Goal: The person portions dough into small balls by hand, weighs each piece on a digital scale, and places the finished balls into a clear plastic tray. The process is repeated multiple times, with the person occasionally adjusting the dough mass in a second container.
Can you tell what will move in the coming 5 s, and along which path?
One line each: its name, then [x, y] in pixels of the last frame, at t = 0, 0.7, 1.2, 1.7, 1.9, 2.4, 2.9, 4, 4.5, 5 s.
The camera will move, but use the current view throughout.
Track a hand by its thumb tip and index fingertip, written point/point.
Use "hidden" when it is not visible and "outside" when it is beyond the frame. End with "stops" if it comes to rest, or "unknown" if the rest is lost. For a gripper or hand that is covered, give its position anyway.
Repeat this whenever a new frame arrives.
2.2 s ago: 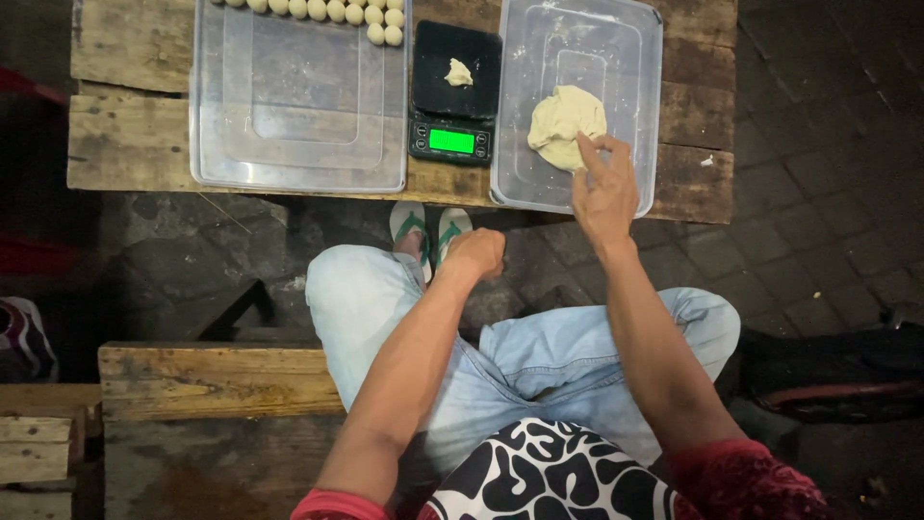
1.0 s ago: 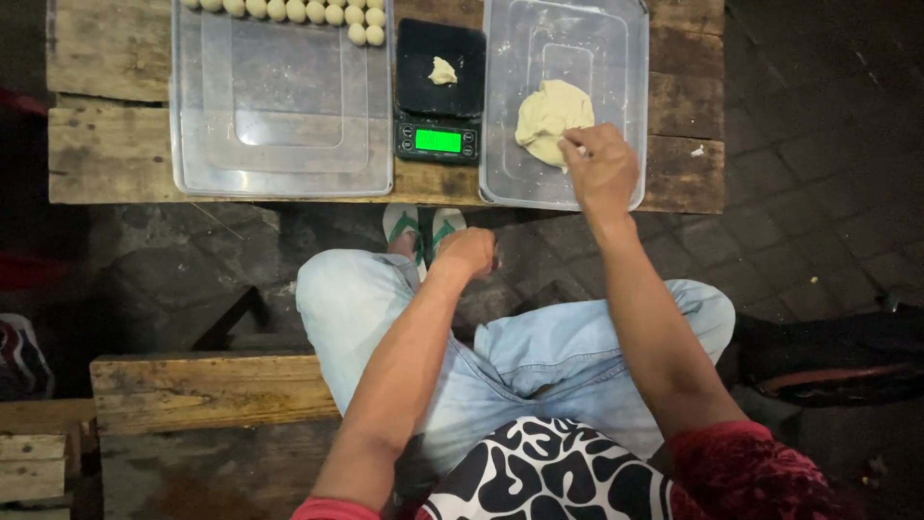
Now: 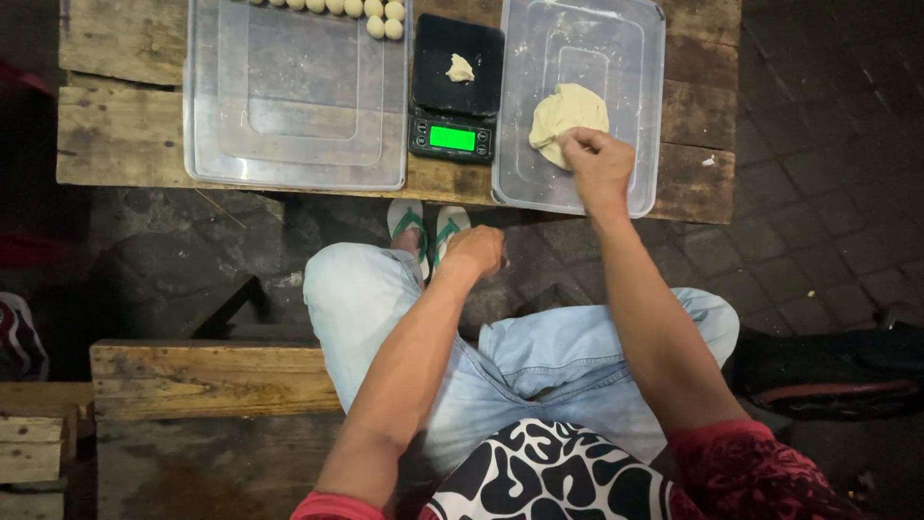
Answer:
small dough piece: [459, 69] [459, 69] [459, 69] [459, 69] [459, 69] [459, 69] [462, 67] [535, 259] [513, 259] [539, 252]
left hand: [490, 252]/[493, 257] [505, 263]/[493, 254] [504, 262]/[495, 254] [481, 272]/[483, 273] [492, 288]/[479, 267] [473, 123]/[470, 114] [474, 72]/[463, 57] [542, 266]/[531, 250] [521, 260]/[515, 252] [543, 253]/[537, 241]
right hand: [558, 138]/[563, 136] [473, 72]/[476, 73] [492, 82]/[484, 71] [561, 276]/[559, 269] [555, 276]/[554, 266] [558, 273]/[552, 261] [560, 262]/[550, 249] [554, 267]/[548, 248] [533, 277]/[533, 265] [549, 263]/[553, 254]

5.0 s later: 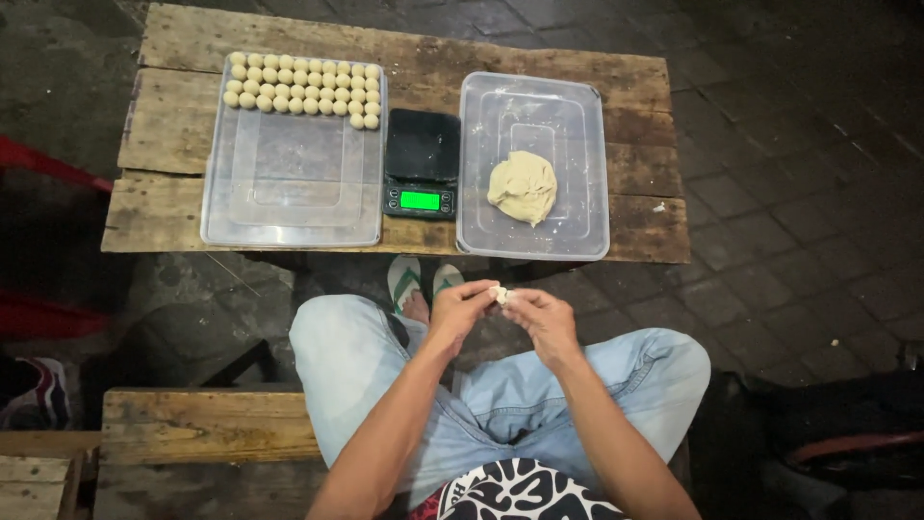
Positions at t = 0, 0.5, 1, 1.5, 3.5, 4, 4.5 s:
left hand: [497, 293]/[494, 284] [496, 291]/[500, 294] [493, 293]/[494, 296] [490, 290]/[487, 279] [456, 307]/[494, 275] [481, 360]/[475, 317] [445, 281]/[493, 249]
right hand: [506, 303]/[511, 295] [507, 303]/[512, 289] [498, 301]/[503, 296] [504, 298]/[511, 283] [465, 315]/[452, 288] [519, 336]/[461, 314] [448, 383]/[435, 324]

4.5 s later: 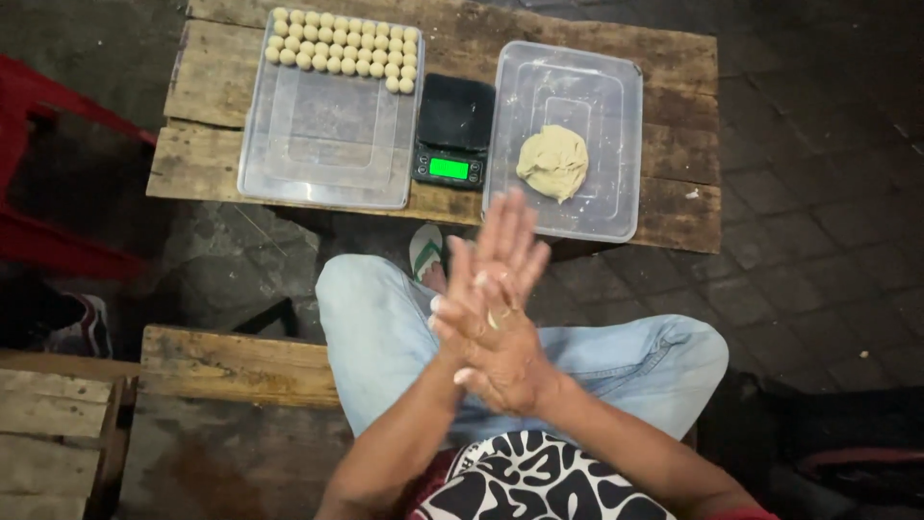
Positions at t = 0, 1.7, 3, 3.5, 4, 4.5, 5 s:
small dough piece: hidden hidden hidden [510, 299] [392, 146] [375, 82] [375, 85]
left hand: [470, 243]/[520, 217] [488, 269]/[538, 243] [481, 246]/[520, 230] [503, 278]/[514, 275] [406, 143]/[399, 130] [378, 95]/[376, 73] [375, 102]/[373, 74]
right hand: [465, 342]/[458, 283] [474, 326]/[475, 263] [493, 289]/[489, 232] [553, 286]/[552, 235] [598, 276]/[601, 256] [594, 263]/[588, 257] [593, 260]/[587, 257]

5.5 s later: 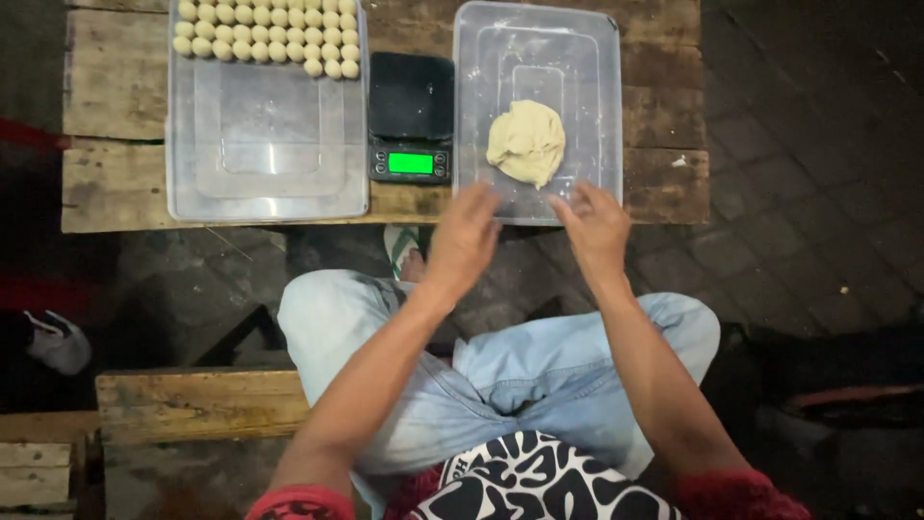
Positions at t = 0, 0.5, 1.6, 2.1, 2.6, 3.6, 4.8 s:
left hand: [490, 222]/[493, 192] [508, 243]/[526, 220] [506, 238]/[514, 227] [505, 231]/[513, 219] [500, 224]/[504, 224] [496, 221]/[500, 226] [487, 223]/[498, 226]
right hand: [553, 205]/[576, 194] [531, 180]/[544, 167] [412, 103]/[412, 91] [439, 108]/[430, 88] [538, 194]/[558, 183] [539, 200]/[550, 189] [414, 98]/[406, 83]

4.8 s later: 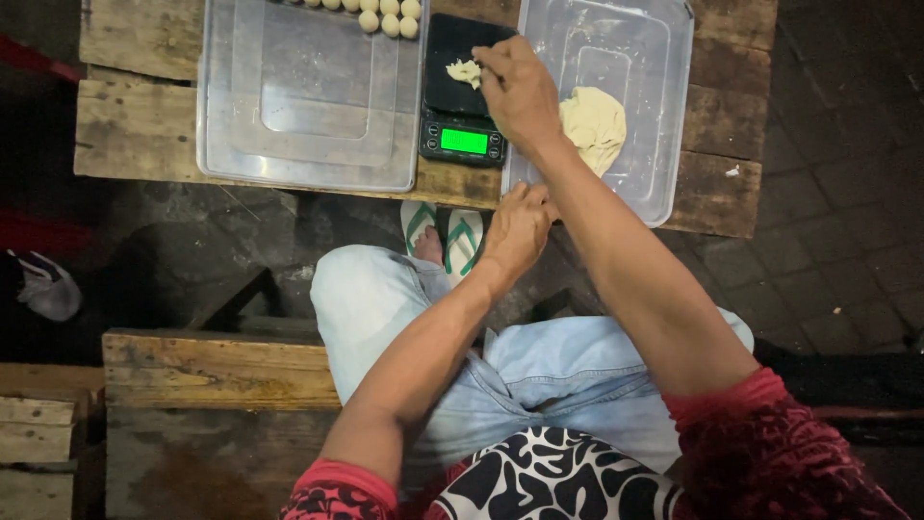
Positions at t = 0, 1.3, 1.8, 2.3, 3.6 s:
left hand: [539, 214]/[550, 218] [567, 242]/[569, 232] [529, 322]/[514, 311] [523, 314]/[509, 303] [465, 80]/[482, 66]
right hand: [486, 69]/[478, 51] [644, 254]/[645, 253] [633, 254]/[634, 250] [633, 254]/[630, 251] [632, 258]/[626, 257]

